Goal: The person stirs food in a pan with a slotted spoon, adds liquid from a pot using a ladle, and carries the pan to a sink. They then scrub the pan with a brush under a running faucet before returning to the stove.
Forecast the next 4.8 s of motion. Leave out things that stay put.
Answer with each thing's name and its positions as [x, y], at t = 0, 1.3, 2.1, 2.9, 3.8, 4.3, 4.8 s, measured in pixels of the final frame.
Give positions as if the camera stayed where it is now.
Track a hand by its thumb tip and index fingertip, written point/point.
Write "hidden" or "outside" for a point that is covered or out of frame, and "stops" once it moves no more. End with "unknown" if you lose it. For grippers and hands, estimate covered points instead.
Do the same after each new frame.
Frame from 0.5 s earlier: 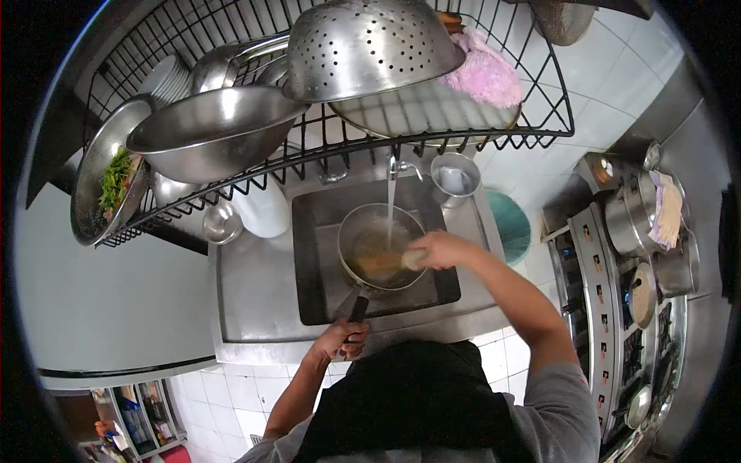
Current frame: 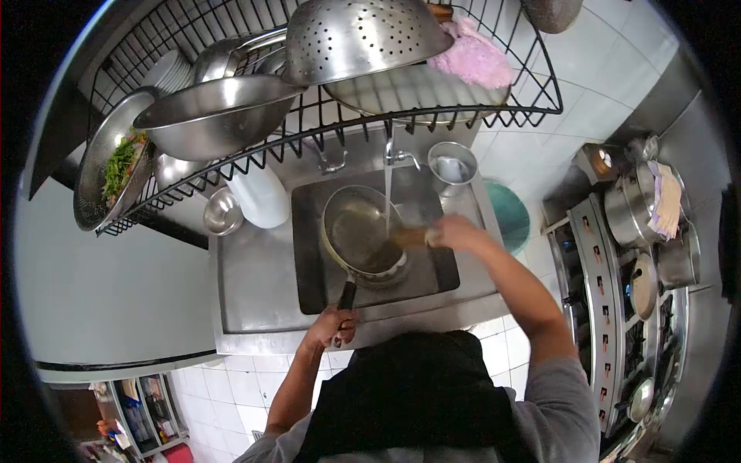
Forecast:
steel frying pan with black handle: [362, 231] [375, 226] [335, 245] [611, 352] [646, 402] [641, 398] [641, 398]
bamboo scrubbing brush: [410, 237] [400, 260] [456, 283] [544, 408] outside outside [573, 458]
left hand: [355, 314]/[341, 322] [365, 319]/[352, 327] [306, 333]/[301, 328] [526, 392]/[522, 390] [624, 405]/[623, 403] [622, 406]/[619, 398] [583, 403]/[576, 394]
right hand: [425, 252]/[425, 237] [428, 271]/[427, 254] [475, 311]/[484, 286] [546, 429]/[538, 422] outside outside outside

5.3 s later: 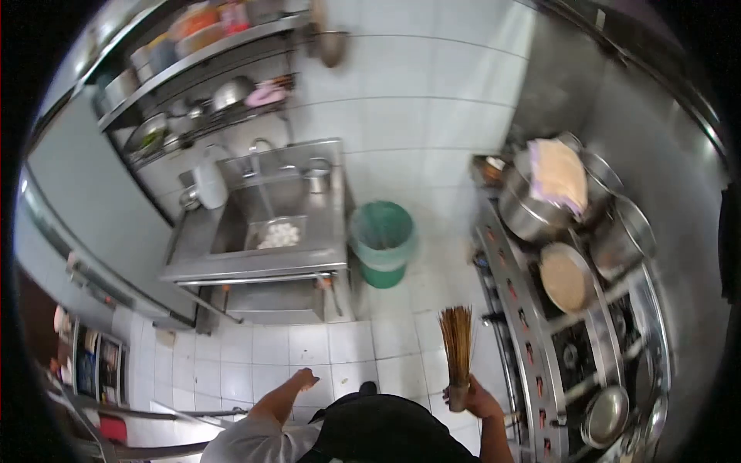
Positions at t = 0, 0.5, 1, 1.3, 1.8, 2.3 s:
bamboo scrubbing brush: [456, 358] [274, 116] [259, 82] [267, 86] [282, 93] [282, 93]
left hand: [321, 380]/[309, 386] [315, 399]/[316, 394] [280, 373]/[282, 378] [304, 403]/[309, 411] [223, 369]/[228, 373] [233, 373]/[235, 377]
right hand: [458, 397]/[455, 377] [287, 139]/[294, 125] [262, 91]/[263, 82] [230, 166]/[233, 170] [263, 180]/[261, 182] [292, 191]/[292, 192]

